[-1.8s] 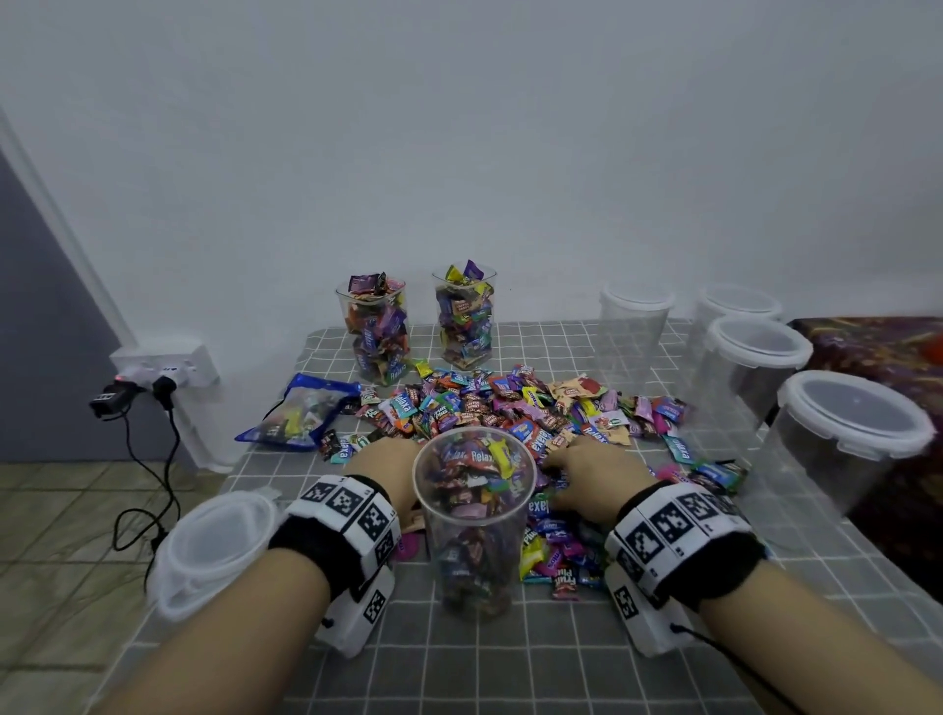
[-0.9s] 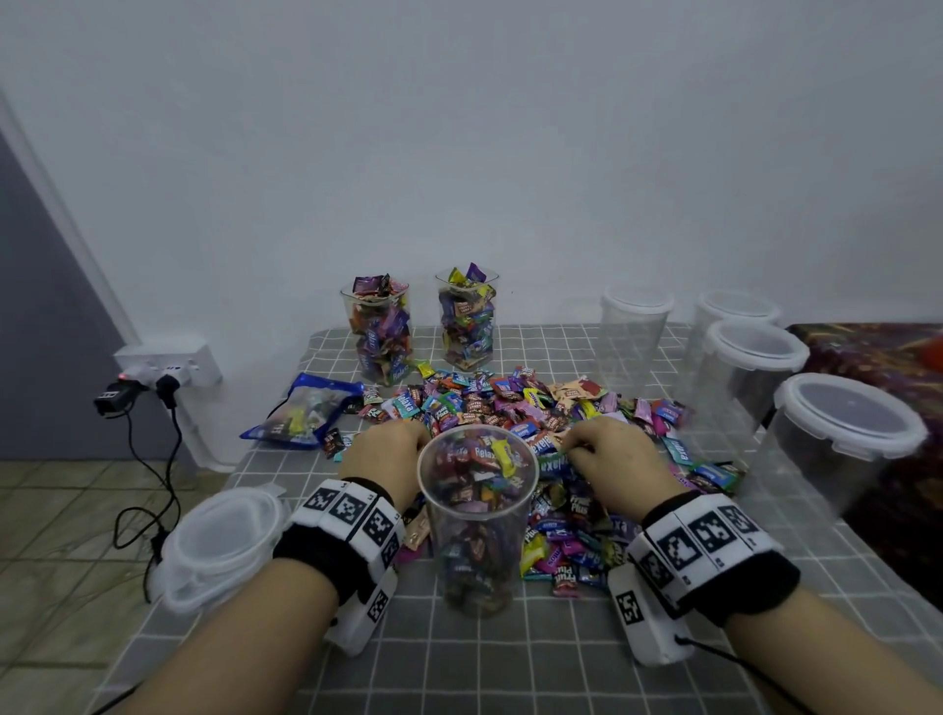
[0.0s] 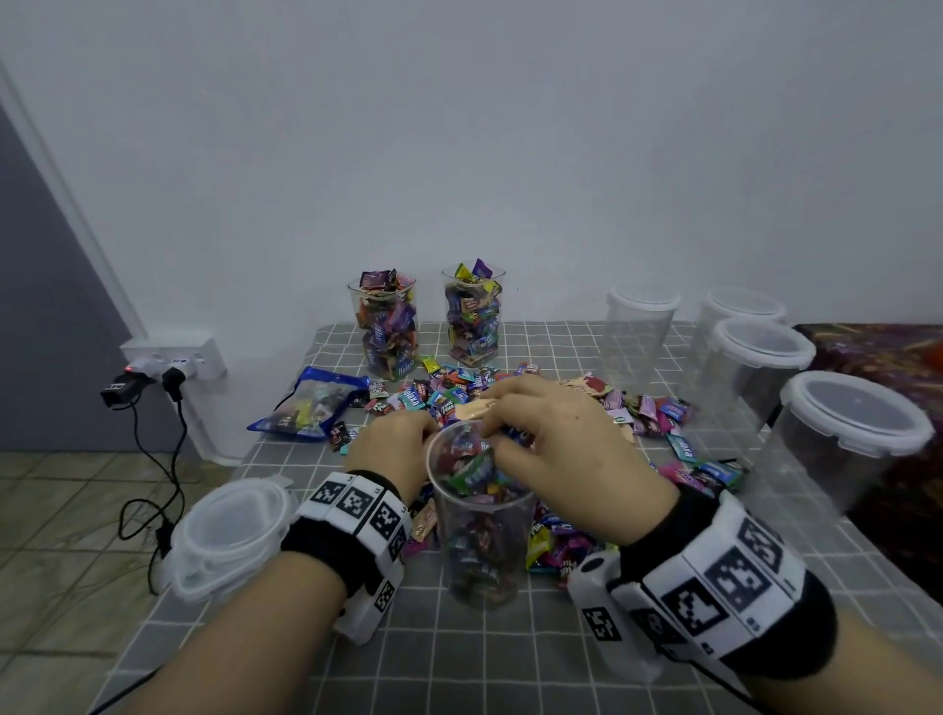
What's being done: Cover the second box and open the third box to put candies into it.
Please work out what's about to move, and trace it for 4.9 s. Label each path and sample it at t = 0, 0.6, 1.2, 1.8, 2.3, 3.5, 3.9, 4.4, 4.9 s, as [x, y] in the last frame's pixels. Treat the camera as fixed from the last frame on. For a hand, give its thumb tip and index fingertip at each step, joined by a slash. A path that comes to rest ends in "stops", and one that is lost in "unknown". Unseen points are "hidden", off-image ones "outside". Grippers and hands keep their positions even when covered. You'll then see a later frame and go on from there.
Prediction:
handful of wrapped candies: [480, 463] [476, 561] stops
handful of wrapped candies: hidden hidden [468, 374] [478, 441] hidden hidden hidden hidden hidden
handful of wrapped candies: hidden hidden hidden hidden hidden hidden [554, 501] [562, 483] [574, 451]
left hand: [438, 427]/[433, 438] [434, 422]/[432, 422] [453, 361]/[464, 367] [500, 417]/[517, 412] [431, 387]/[439, 367] [423, 529]/[428, 501] [430, 507]/[426, 506] [416, 479]/[416, 490] [422, 457]/[420, 469]
right hand: [494, 440]/[483, 448] [474, 505]/[495, 386] [483, 512]/[492, 419] [475, 508]/[484, 419] [479, 521]/[494, 414] [554, 538]/[538, 473] [560, 504]/[542, 484] [568, 483]/[560, 478] [574, 446]/[576, 444]

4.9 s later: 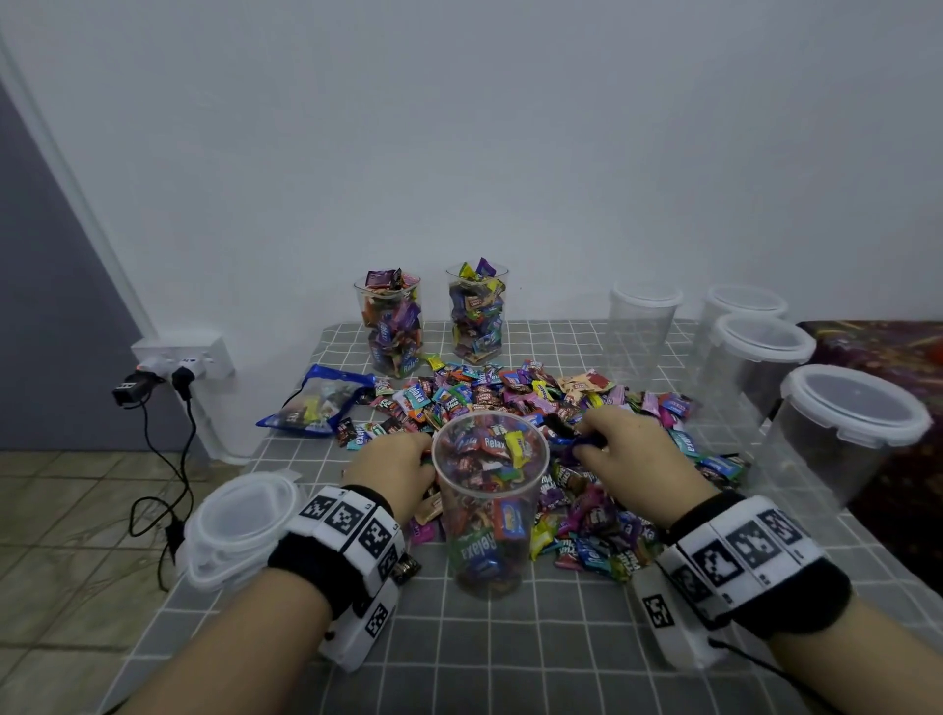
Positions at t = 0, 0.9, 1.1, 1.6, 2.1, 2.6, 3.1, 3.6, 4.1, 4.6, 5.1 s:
handful of wrapped candies: [576, 444] [494, 445] hidden hidden hidden hidden hidden hidden hidden hidden hidden
handful of wrapped candies: hidden hidden hidden [418, 445] [472, 413] [481, 436] hidden hidden hidden hidden hidden
left hand: [428, 450]/[426, 462] [429, 445]/[431, 451] [427, 449]/[432, 449] [431, 441]/[434, 429] [487, 409]/[497, 390] [506, 429]/[516, 396] [443, 398]/[455, 386] [421, 458]/[386, 421] [454, 521]/[445, 462] [436, 503]/[438, 495] [433, 477]/[436, 487]
right hand: [576, 439]/[579, 438] [505, 456]/[502, 459] [485, 457]/[487, 412] [478, 506]/[494, 410] [485, 504]/[495, 408] [487, 503]/[494, 407] [548, 526]/[551, 413] [579, 554]/[591, 448] [566, 539]/[560, 448] [563, 509]/[544, 478] [560, 484]/[548, 466]

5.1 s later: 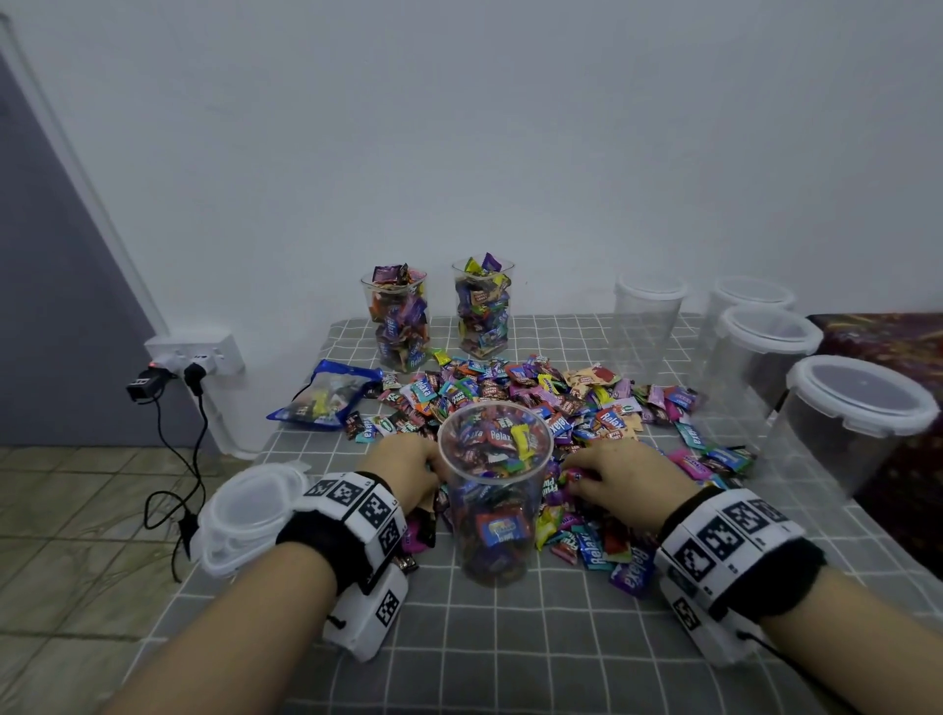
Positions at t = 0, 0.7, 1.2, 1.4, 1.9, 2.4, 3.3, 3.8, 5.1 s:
handful of wrapped candies: [575, 478] [593, 412] [509, 419] [495, 429] hidden hidden hidden hidden hidden
handful of wrapped candies: hidden hidden hidden hidden [417, 443] [464, 391] hidden hidden hidden
left hand: [439, 468]/[442, 478] [433, 443]/[442, 442] [437, 442]/[441, 444] [440, 439]/[440, 440] [425, 439]/[433, 443] [474, 375]/[491, 379] [444, 399]/[452, 413] [410, 444]/[402, 479] [432, 496]/[443, 504]
right hand: [564, 475]/[554, 457] [578, 411]/[572, 398] [501, 425]/[480, 395] [494, 431]/[472, 400] [487, 480]/[503, 374] [485, 495]/[511, 393] [586, 488]/[602, 436] [653, 513]/[702, 518] [611, 504]/[608, 518]

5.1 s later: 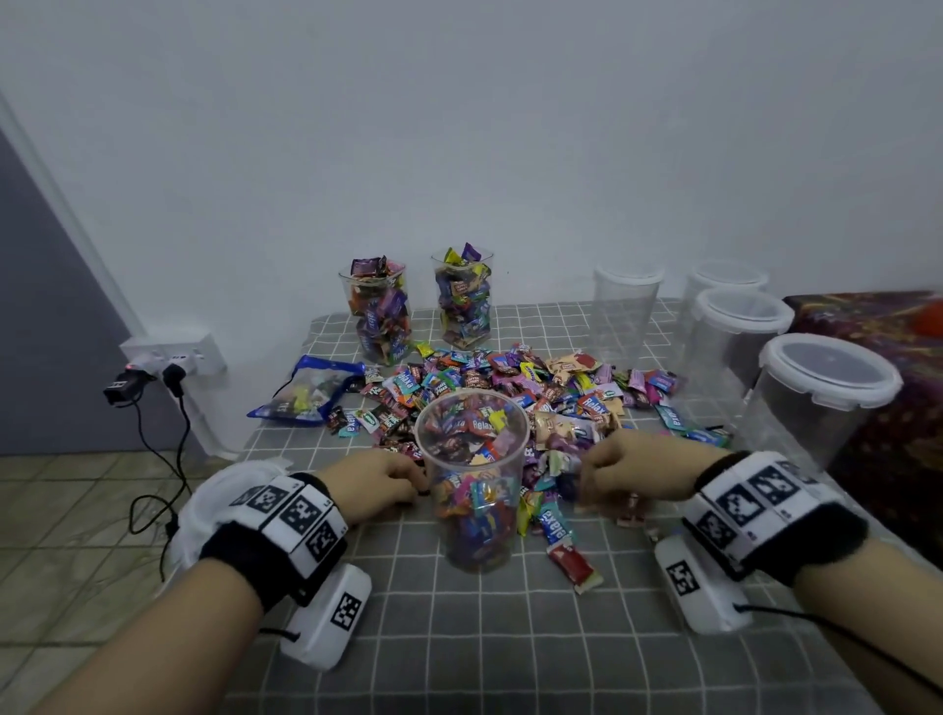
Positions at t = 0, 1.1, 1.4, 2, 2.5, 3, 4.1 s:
left hand: [416, 487]/[427, 494] [435, 471]/[437, 480] [426, 437]/[425, 449] [464, 471]/[456, 410] [448, 464]/[458, 460] [435, 451]/[433, 463] [435, 417]/[436, 419]
right hand: [592, 487]/[589, 501] [541, 516]/[540, 528] [534, 433]/[517, 434] [522, 475]/[523, 393] [526, 468]/[519, 437] [532, 443]/[528, 447] [470, 376]/[465, 383]

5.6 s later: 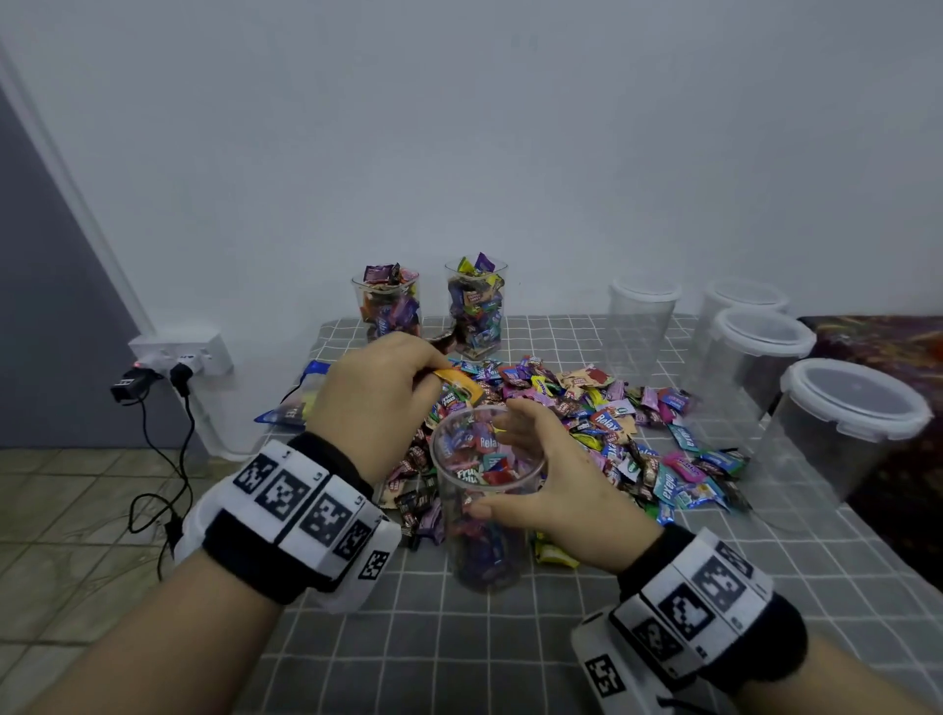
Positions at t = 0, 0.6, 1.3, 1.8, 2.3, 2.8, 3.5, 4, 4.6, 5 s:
handful of wrapped candies: [454, 372] [498, 461] hidden hidden hidden hidden hidden hidden hidden hidden
handful of wrapped candies: hidden hidden hidden hidden hidden hidden hidden [588, 461] [593, 438] [551, 374]
left hand: [434, 371]/[444, 370] [485, 456]/[493, 474] [419, 424]/[426, 434] [412, 517]/[402, 537] [433, 501]/[422, 505] [430, 459]/[431, 457] [441, 493]/[444, 480] [433, 478]/[439, 482] [431, 458]/[433, 462] [439, 446]/[434, 449]
right hand: [466, 507]/[497, 395] [471, 509]/[504, 397] [530, 529]/[524, 460] [660, 558]/[668, 569] [707, 564]/[729, 577] [606, 446]/[607, 448] [562, 502]/[570, 435] [581, 469]/[579, 457] [600, 432]/[593, 438] [557, 369]/[542, 374]

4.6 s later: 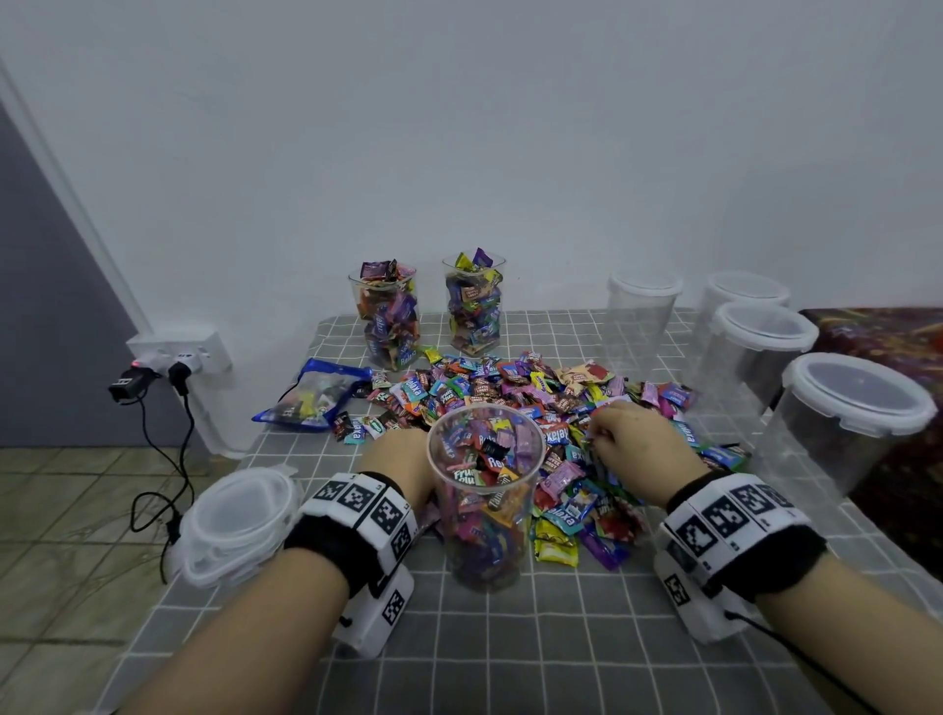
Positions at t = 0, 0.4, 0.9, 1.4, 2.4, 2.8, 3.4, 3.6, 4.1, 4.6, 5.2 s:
handful of wrapped candies: [592, 435] [549, 371] [483, 438] hidden hidden hidden hidden hidden hidden hidden hidden
handful of wrapped candies: hidden hidden hidden [406, 389] [476, 428] hidden hidden hidden hidden hidden hidden
handful of wrapped candies: hidden hidden hidden hidden hidden hidden hidden hidden [559, 459] [564, 443] [574, 395]
left hand: [429, 456]/[431, 460] [437, 444]/[432, 447] [436, 433]/[430, 447] [412, 385]/[412, 374] [477, 389]/[488, 361] [418, 402]/[405, 371] [445, 477]/[434, 432] [435, 480]/[440, 452] [426, 455]/[424, 465] [425, 450]/[422, 461] [430, 417]/[427, 418]
right hand: [599, 428]/[592, 435] [555, 365]/[539, 371] [485, 428]/[464, 419] [475, 516]/[499, 381] [478, 506]/[493, 418] [531, 531]/[521, 422] [551, 500]/[546, 405] [547, 499]/[536, 413] [560, 467]/[548, 445] [585, 445]/[574, 441] [580, 402]/[576, 401]

